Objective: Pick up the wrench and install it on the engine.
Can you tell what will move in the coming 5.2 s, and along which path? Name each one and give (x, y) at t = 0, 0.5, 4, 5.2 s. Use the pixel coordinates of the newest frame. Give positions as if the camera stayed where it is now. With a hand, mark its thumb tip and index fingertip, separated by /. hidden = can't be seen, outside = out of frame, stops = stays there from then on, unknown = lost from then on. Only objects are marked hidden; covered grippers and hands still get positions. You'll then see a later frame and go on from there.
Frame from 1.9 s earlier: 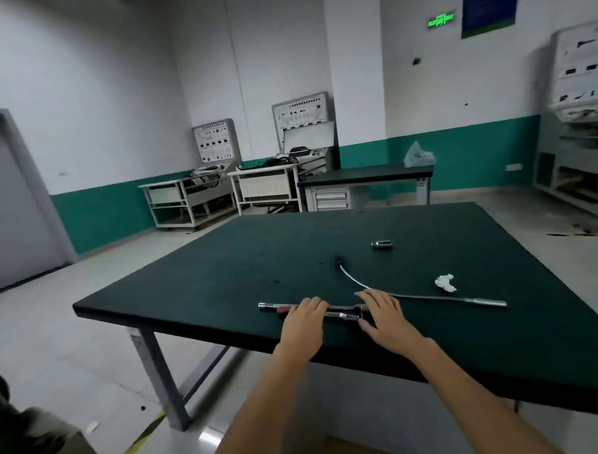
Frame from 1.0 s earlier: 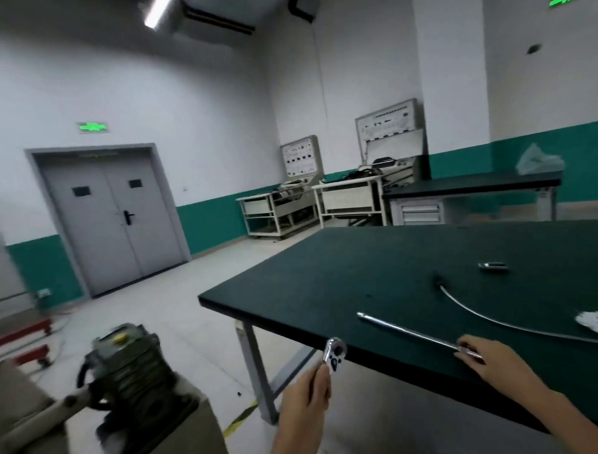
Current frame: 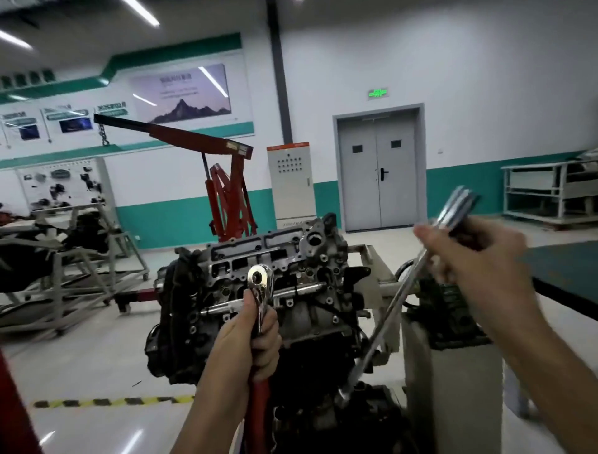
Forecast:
red-handled ratchet wrench: (259, 351) (235, 363) (303, 347) (284, 290)
chrome extension bar with socket: (404, 292) (278, 357) hidden hidden
left hand: (253, 289)/(269, 333) (233, 309)/(239, 359) (280, 275)/(284, 283) (250, 270)/(241, 296)
right hand: (419, 231)/(424, 233) (269, 305)/(274, 316) (276, 362)/(291, 393) (297, 299)/(315, 303)

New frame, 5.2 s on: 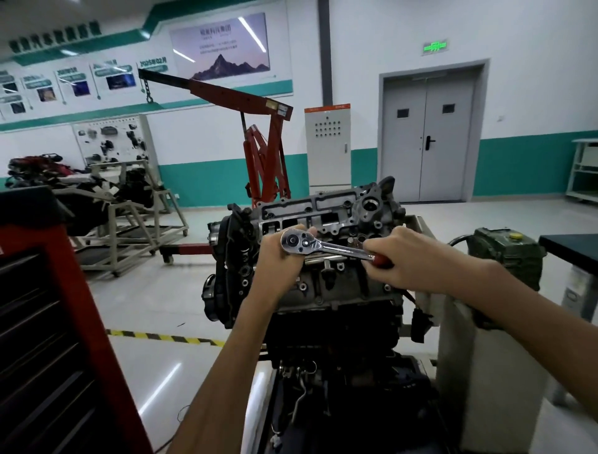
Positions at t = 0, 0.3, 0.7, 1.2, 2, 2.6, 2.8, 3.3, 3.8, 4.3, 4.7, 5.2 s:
red-handled ratchet wrench: (348, 252) (312, 303) (348, 251) (306, 301) (326, 284) (312, 299) (347, 257) (312, 299) (304, 301) (342, 278) (332, 284) (295, 303)
left hand: (313, 228)/(305, 253) (309, 228)/(310, 248) (309, 236)/(307, 256) (308, 229)/(296, 248) (304, 230)/(288, 253) (307, 231)/(303, 248) (315, 234)/(303, 254) (303, 229)/(296, 255) (308, 228)/(305, 243) (311, 232)/(308, 256) (312, 232)/(300, 254) (302, 228)/(289, 252)
right hand: (361, 262)/(380, 268) (295, 333)/(314, 348) (365, 264)/(377, 268) (296, 336)/(308, 349) (331, 314)/(340, 318) (302, 336)/(307, 326) (374, 277)/(373, 276) (307, 338)/(313, 323) (288, 346)/(297, 351) (361, 311)/(359, 303) (345, 323)/(340, 310) (281, 346)/(287, 337)

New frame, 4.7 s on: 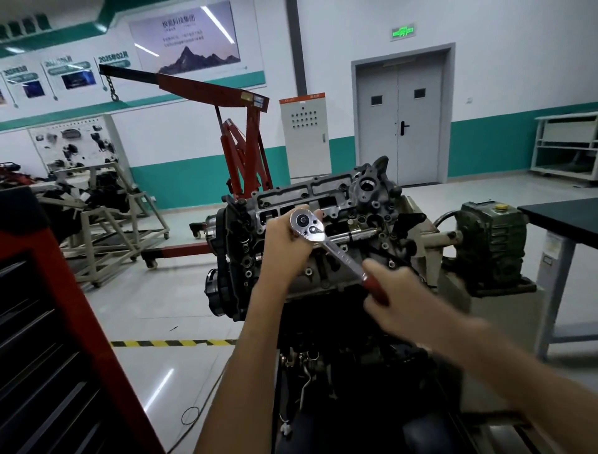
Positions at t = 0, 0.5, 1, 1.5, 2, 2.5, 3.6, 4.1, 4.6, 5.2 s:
red-handled ratchet wrench: (347, 261) (311, 284) (336, 274) (361, 238) (341, 261) (320, 283) (346, 270) (360, 244) (336, 268) (326, 285)
right hand: (363, 298)/(358, 286) (301, 328)/(307, 318) (341, 316)/(348, 312) (390, 258)/(386, 251) (362, 302)/(351, 287) (311, 329)/(313, 307) (358, 316)/(359, 304) (389, 266)/(379, 255) (357, 311)/(346, 295) (326, 330)/(325, 307)

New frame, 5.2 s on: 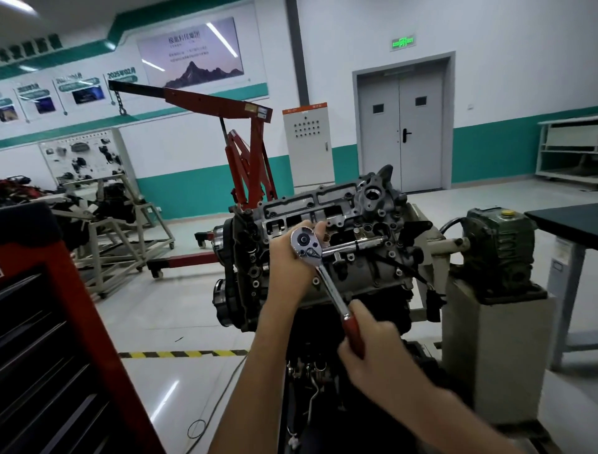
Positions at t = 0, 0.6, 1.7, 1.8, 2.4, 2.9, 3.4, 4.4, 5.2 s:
red-handled ratchet wrench: (335, 295) (332, 290) (332, 294) (313, 307) (328, 305) (356, 276) (362, 263) (338, 306) (329, 311)
left hand: (324, 223)/(323, 245) (315, 223)/(304, 250) (314, 220)/(307, 247) (313, 218)/(306, 246) (315, 222)/(307, 248) (320, 226)/(308, 259) (326, 229)/(307, 260) (328, 224)/(314, 253) (329, 225)/(317, 254)
right hand: (335, 341)/(334, 318) (329, 344)/(351, 347) (334, 340)/(351, 351) (300, 353)/(315, 365) (319, 354)/(339, 364) (382, 307)/(388, 304) (379, 288)/(392, 294) (328, 348)/(346, 360) (314, 359)/(318, 369)

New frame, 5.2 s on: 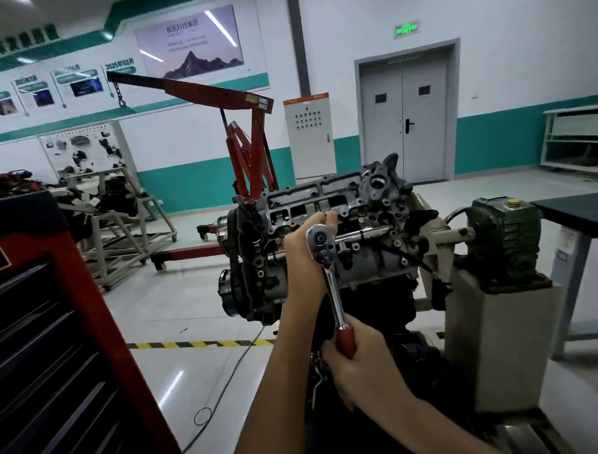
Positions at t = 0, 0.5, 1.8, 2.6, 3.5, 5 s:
red-handled ratchet wrench: (335, 299) (346, 286) (385, 261) (361, 294) (363, 287) (380, 245)
left hand: (335, 213)/(324, 242) (320, 216)/(322, 244) (342, 216)/(334, 250) (342, 208)/(344, 242) (339, 214)/(328, 246) (342, 211)/(334, 234)
right hand: (321, 346)/(326, 355) (356, 322)/(369, 328) (407, 289)/(412, 288) (356, 338)/(375, 344) (371, 321)/(384, 328) (404, 264)/(407, 264)

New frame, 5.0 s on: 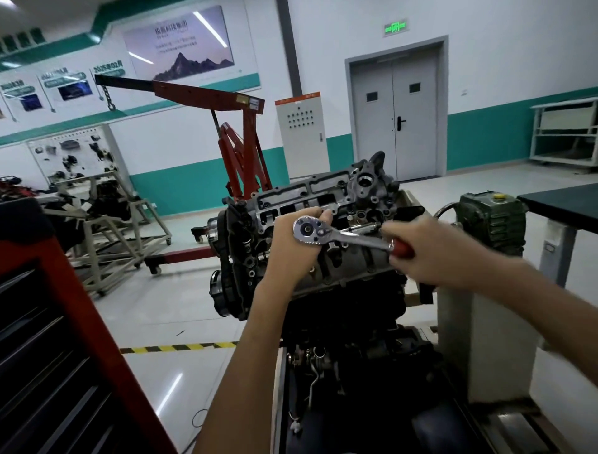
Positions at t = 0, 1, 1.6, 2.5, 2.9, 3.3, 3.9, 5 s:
red-handled ratchet wrench: (364, 242) (332, 284) (350, 268) (332, 293) (364, 257) (345, 267) (330, 290) (355, 263)
left hand: (327, 209)/(318, 232) (304, 201)/(310, 227) (314, 204)/(317, 236) (318, 205)/(318, 238) (324, 206)/(320, 238) (317, 208)/(312, 236) stops
right hand: (388, 260)/(390, 259) (331, 329)/(341, 330) (363, 302)/(374, 301) (326, 338)/(328, 339) (387, 278)/(386, 277) (363, 301)/(371, 300) (332, 335)/(336, 335) (371, 297)/(374, 295)

